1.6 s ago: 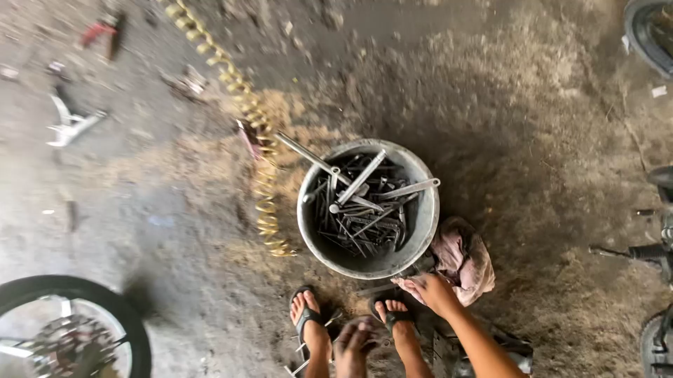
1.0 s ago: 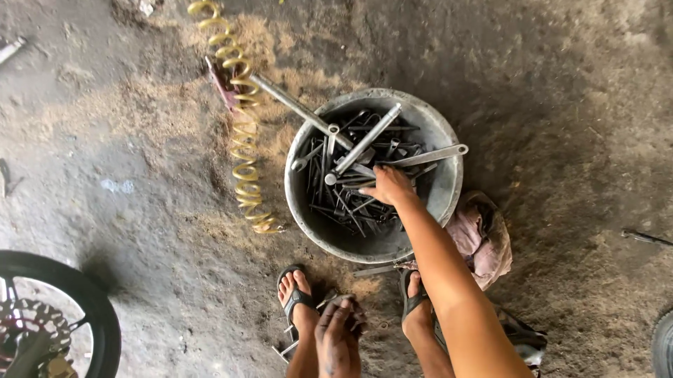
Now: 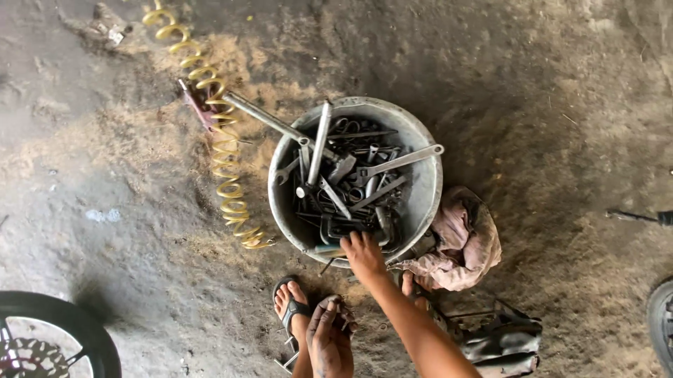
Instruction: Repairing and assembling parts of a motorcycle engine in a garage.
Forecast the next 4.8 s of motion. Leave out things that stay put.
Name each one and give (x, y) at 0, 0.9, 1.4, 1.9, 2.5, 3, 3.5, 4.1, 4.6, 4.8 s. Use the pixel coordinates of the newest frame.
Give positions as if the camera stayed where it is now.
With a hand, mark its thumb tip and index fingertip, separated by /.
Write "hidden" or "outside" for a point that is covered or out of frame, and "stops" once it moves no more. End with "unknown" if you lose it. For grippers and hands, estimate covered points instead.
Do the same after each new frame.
steel hammer with cylindrical head: (319, 147) (319, 147) (319, 147) (343, 172) (459, 312) outside (346, 291) (321, 279) stops
black-handled screwdriver: hidden hidden (342, 309) (352, 333) (392, 345) hidden hidden hidden hidden hidden
bent metal kick-start lever: hidden hidden hidden hidden (361, 363) (361, 363) (361, 363) (351, 337) outside outside
long thin metal rod tool: (328, 262) (397, 275) stops
left hand: (331, 306)/(336, 298) (333, 307)/(338, 300) (348, 310)/(337, 295) (333, 315)/(356, 308) (374, 339)/(389, 327) unknown
right hand: (352, 248)/(344, 235) (381, 190)/(373, 175) (351, 278)/(344, 291) (368, 160)/(348, 148) (435, 304)/(442, 299) outside (370, 295)/(364, 273) (375, 300)/(364, 297) (370, 352)/(364, 347) (364, 376)/(355, 370)

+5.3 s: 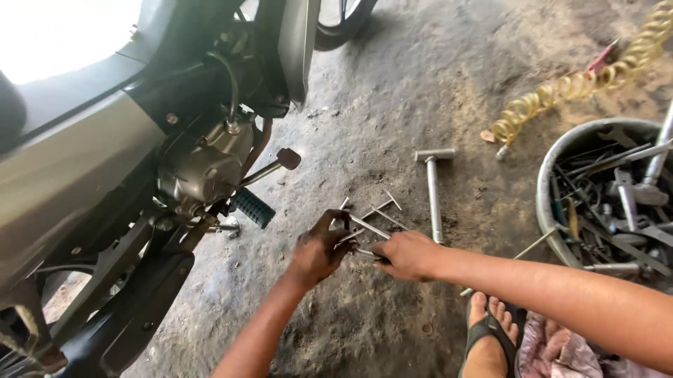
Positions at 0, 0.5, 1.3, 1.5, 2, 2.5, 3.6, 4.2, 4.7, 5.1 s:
black-handled screwdriver: (342, 239) (305, 267) (351, 277) (338, 267) (332, 265) (334, 264) (359, 238) (389, 227) (373, 233) (372, 231)
bent metal kick-start lever: (363, 251) (341, 275) (397, 261) (386, 244) (374, 256) (364, 275) (351, 275) (365, 261) stops
left hand: (353, 248)/(354, 236) (319, 249)/(319, 234) (379, 281)/(378, 260) (368, 263)/(368, 252) (357, 257)/(360, 249) (351, 254)/(343, 242) (365, 242)/(362, 232) (362, 276)/(360, 269) (365, 277)/(362, 272) (361, 277)/(360, 275)
right hand: (377, 265)/(376, 255) (351, 272)/(362, 264) (399, 216)/(388, 221) (404, 221)/(398, 219) (410, 241)/(406, 249) (385, 318)/(379, 310) (369, 245)/(360, 230) (380, 232)/(384, 229) (368, 241)/(367, 228) (368, 239)/(368, 226)

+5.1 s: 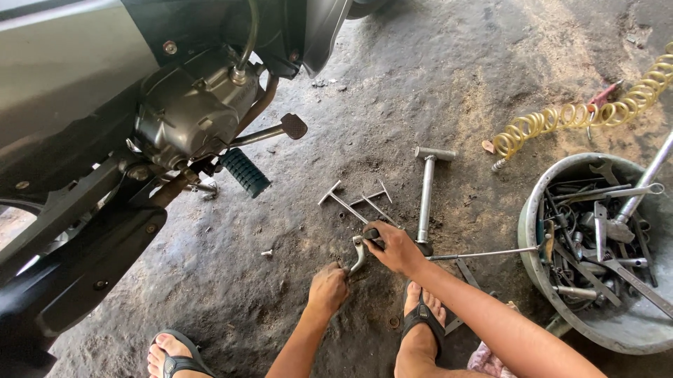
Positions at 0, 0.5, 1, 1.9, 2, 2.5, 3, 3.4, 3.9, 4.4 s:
steel hammer with cylindrical head: (427, 192) (427, 192) (427, 192) (427, 192) (427, 192) (427, 192) (427, 192) (427, 192) (433, 199) (454, 208)
black-handled screwdriver: (371, 235) (368, 238) (360, 239) (419, 251) (426, 256) (448, 296) (402, 249) (390, 225) (382, 234) (387, 235)
bent metal kick-start lever: (357, 264) (355, 262) (345, 253) (371, 282) (369, 284) (376, 270) stops
left hand: (346, 279)/(344, 277) (344, 278)/(343, 277) (350, 251)/(342, 229) (357, 278)/(357, 279) (357, 288)/(352, 283) (343, 292)/(342, 288) (345, 283)/(339, 274) (387, 242)/(389, 209) (391, 242)/(387, 233) (391, 243)/(387, 237)
right hand: (365, 242)/(368, 229) (364, 243)/(365, 230) (362, 245)/(358, 232) (411, 259)/(413, 238) (419, 264)/(420, 243) (440, 306)/(448, 285) (395, 259)/(398, 242) (394, 235)/(394, 212) (429, 198)/(440, 197) (445, 223)/(448, 219)

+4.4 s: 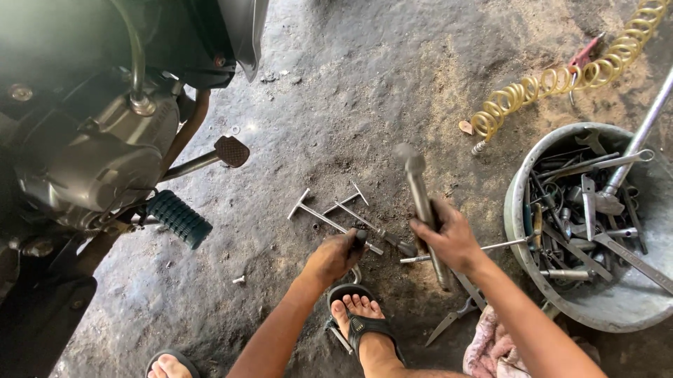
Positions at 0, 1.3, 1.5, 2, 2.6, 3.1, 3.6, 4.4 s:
steel hammer with cylindrical head: (423, 205) (405, 252) (417, 239) (412, 246) (428, 232) (408, 261) (489, 213) (433, 230)
right hand: (413, 224)/(417, 217) (405, 271)/(409, 270) (410, 253)/(417, 257) (410, 262)/(417, 264) (420, 253)/(424, 255) (403, 279)/(413, 269) (438, 256)/(434, 250) (427, 263)/(427, 249)

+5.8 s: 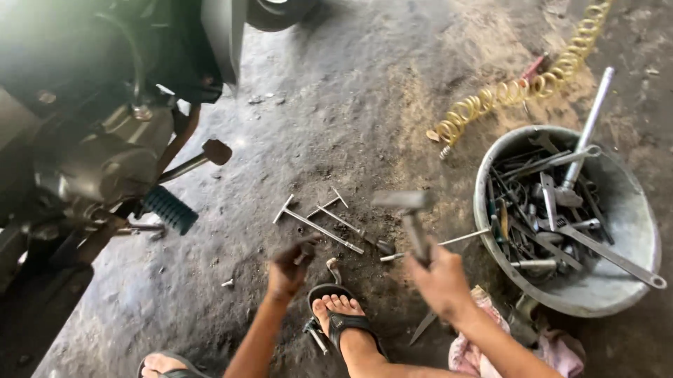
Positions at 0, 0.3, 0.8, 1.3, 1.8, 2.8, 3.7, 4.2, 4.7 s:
steel hammer with cylindrical head: (417, 237) (415, 224) (380, 249) stops
black-handled screwdriver: (303, 252) (292, 255) (278, 304) stops
bent metal kick-start lever: (336, 276) (336, 276) (332, 298) (237, 287) (101, 291) (119, 259) (134, 257) (150, 264) (281, 281)
left hand: (321, 260)/(324, 248) (300, 254)/(301, 243) (319, 332)/(324, 323) (211, 301)/(216, 303) (55, 319)/(52, 301) (43, 324)/(54, 301) (46, 316)/(53, 291) (96, 318)/(92, 302) (249, 343)/(249, 302)
right hand: (409, 255)/(409, 255) (412, 238)/(420, 239) (343, 262)/(345, 252) (280, 251)/(281, 247) (148, 248)/(154, 236) (138, 234)/(137, 230) (142, 230)/(140, 230) (153, 228)/(148, 228) (280, 253)/(277, 240)

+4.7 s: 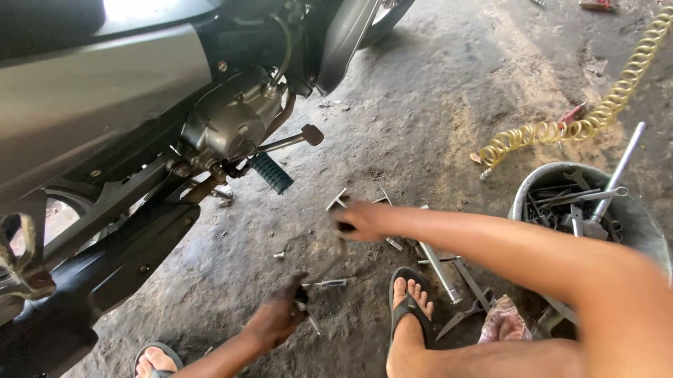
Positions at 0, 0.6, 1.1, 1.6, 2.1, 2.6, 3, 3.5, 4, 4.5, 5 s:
steel hammer with cylindrical head: (437, 265) (437, 265) (437, 265) (422, 243) (433, 247) (438, 257) (438, 257) (439, 257) (441, 256) (454, 265) (458, 257)
black-handled screwdriver: (326, 283) (315, 289) (285, 282) (333, 245) (411, 225) (374, 242) (345, 296) (343, 292) (376, 228) (390, 226) (394, 227)
bent metal kick-start lever: (328, 265) (361, 273) (367, 264) (367, 264) (367, 264) (367, 264) (372, 265) (382, 256) (405, 248) stops
left hand: (306, 310)/(308, 275) (326, 290)/(330, 279) (290, 282)/(288, 275) (336, 242)/(334, 233) (408, 230)/(413, 217) (377, 240)/(373, 233) (361, 291)/(358, 279) (355, 293)/(352, 291) (385, 233)/(383, 223) (390, 232)/(394, 219) (395, 233)/(400, 220)
right hand: (342, 235)/(339, 225) (380, 248)/(375, 235) (406, 257)/(405, 233) (423, 255)/(433, 238) (425, 250)/(435, 243) (429, 255)/(436, 243) (428, 254)/(435, 240) (428, 254)/(436, 240) (431, 252)/(437, 239) (446, 266)/(448, 250) (448, 267)/(448, 242)

